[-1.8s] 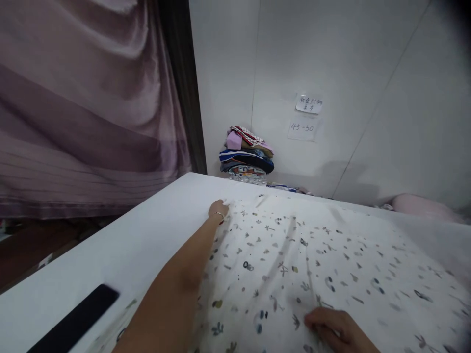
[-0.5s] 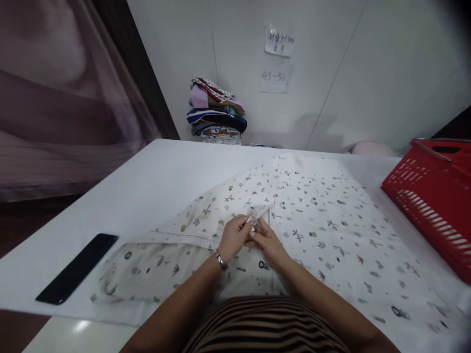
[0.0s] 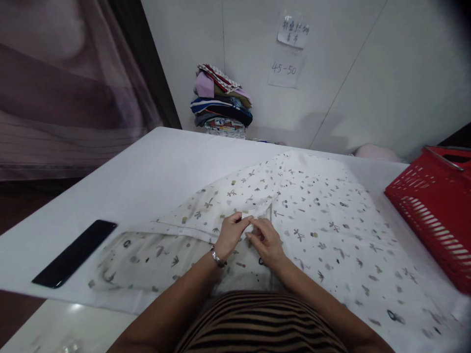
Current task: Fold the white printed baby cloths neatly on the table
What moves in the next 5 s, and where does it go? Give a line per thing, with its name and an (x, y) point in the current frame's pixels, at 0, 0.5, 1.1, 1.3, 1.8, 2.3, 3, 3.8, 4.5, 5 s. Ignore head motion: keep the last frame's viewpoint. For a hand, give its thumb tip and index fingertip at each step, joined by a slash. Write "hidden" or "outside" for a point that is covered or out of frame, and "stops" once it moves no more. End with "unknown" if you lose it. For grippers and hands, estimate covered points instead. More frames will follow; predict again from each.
white printed baby cloth: (283, 235) (284, 240) (273, 239) (274, 239) (279, 245) (275, 240) (263, 253) (246, 266) (250, 252) (248, 250)
left hand: (253, 216)/(247, 224) (246, 219)/(243, 223) (242, 229)/(247, 232) (242, 229)/(246, 234) (244, 227)/(248, 232) (223, 225)/(232, 223) (127, 244)/(137, 238) (31, 299)/(57, 290) (29, 279)/(62, 258) (52, 269)/(80, 254)
right hand: (251, 235)/(250, 221) (256, 237)/(249, 234) (251, 232)/(244, 231) (252, 232)/(246, 231) (251, 227)/(246, 223) (265, 231)/(261, 224) (337, 140)/(352, 129) (318, 81)/(325, 82) (300, 92)/(308, 93) (293, 96)/(298, 96)

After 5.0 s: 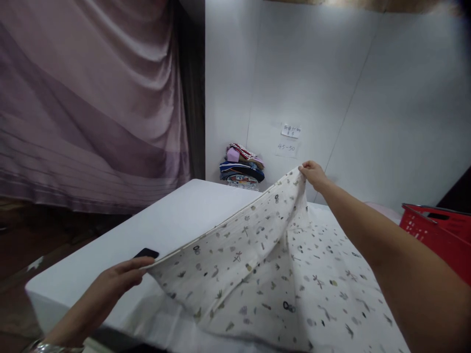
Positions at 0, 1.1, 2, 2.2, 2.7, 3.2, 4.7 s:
white printed baby cloth: (280, 270) (274, 275) (315, 276) (312, 278) (299, 273) (295, 275) (298, 283)
right hand: (299, 168)/(302, 168) (267, 187)/(271, 187) (272, 239)/(269, 236) (276, 245)/(270, 232) (299, 240)/(295, 236) (292, 235)/(287, 234) (304, 234)/(302, 234)

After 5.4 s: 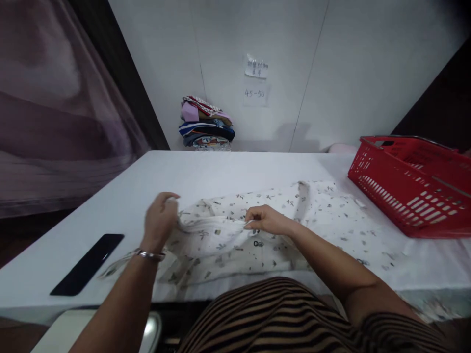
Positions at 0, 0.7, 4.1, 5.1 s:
white printed baby cloth: (254, 235) (256, 234) (253, 224) (265, 229)
left hand: (176, 203)/(180, 199) (254, 227)/(251, 228) unknown
right hand: (246, 228)/(248, 225) (249, 229)/(248, 224) (342, 233)/(335, 233) (336, 233)/(330, 228)

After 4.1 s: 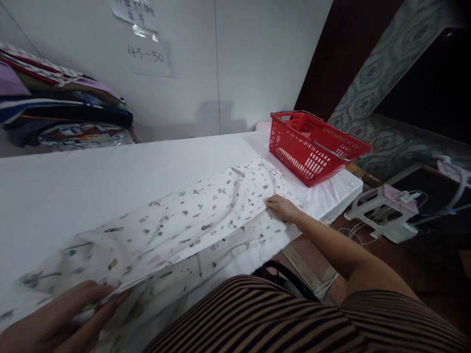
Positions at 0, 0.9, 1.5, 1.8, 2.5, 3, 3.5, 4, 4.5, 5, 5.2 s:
white printed baby cloth: (184, 235) (192, 241) (180, 249) (181, 250) (188, 247) (188, 249) (186, 250) (188, 250) (188, 249) (179, 251) (176, 254)
right hand: (270, 207)/(266, 208) (266, 208)/(262, 205) (263, 185)/(264, 188) (248, 182)/(250, 185) (216, 196)/(213, 197) (207, 206)/(207, 208) (208, 204)/(208, 207) (208, 202)/(208, 205) (207, 200)/(208, 202) (201, 197)/(199, 194) (196, 203)/(197, 201)

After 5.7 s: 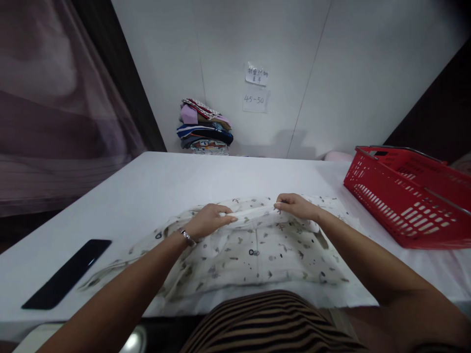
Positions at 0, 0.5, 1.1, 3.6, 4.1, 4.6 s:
white printed baby cloth: (250, 243) (254, 241) (258, 237) (259, 236) (253, 238) (251, 238)
left hand: (236, 217)/(234, 219) (253, 216)/(252, 206) (265, 214)/(259, 216) unknown
right hand: (276, 205)/(279, 210) (256, 217)/(257, 216) (280, 224)/(277, 206) (321, 247)/(314, 244) (317, 223)/(316, 225) (314, 227)/(315, 224)

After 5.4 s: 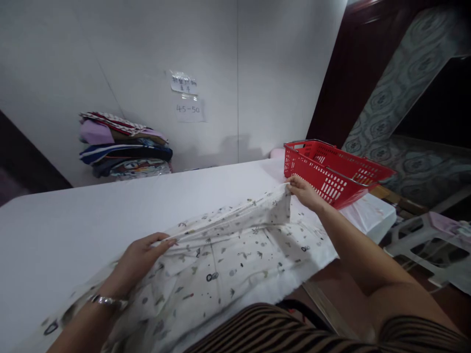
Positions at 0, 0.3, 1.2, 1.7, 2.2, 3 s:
white printed baby cloth: (210, 260) (210, 261) (208, 265) (210, 263) (207, 268) (205, 272)
left hand: (175, 241)/(172, 245) (173, 246)/(169, 246) (180, 258)/(178, 262) (187, 259)/(186, 265) (169, 269)/(173, 268) (153, 276)/(162, 269)
right hand: (288, 184)/(288, 184) (292, 189)/(289, 183) (297, 203)/(294, 199) (326, 168)/(329, 162) (345, 157)/(352, 154) (317, 174)/(317, 170)

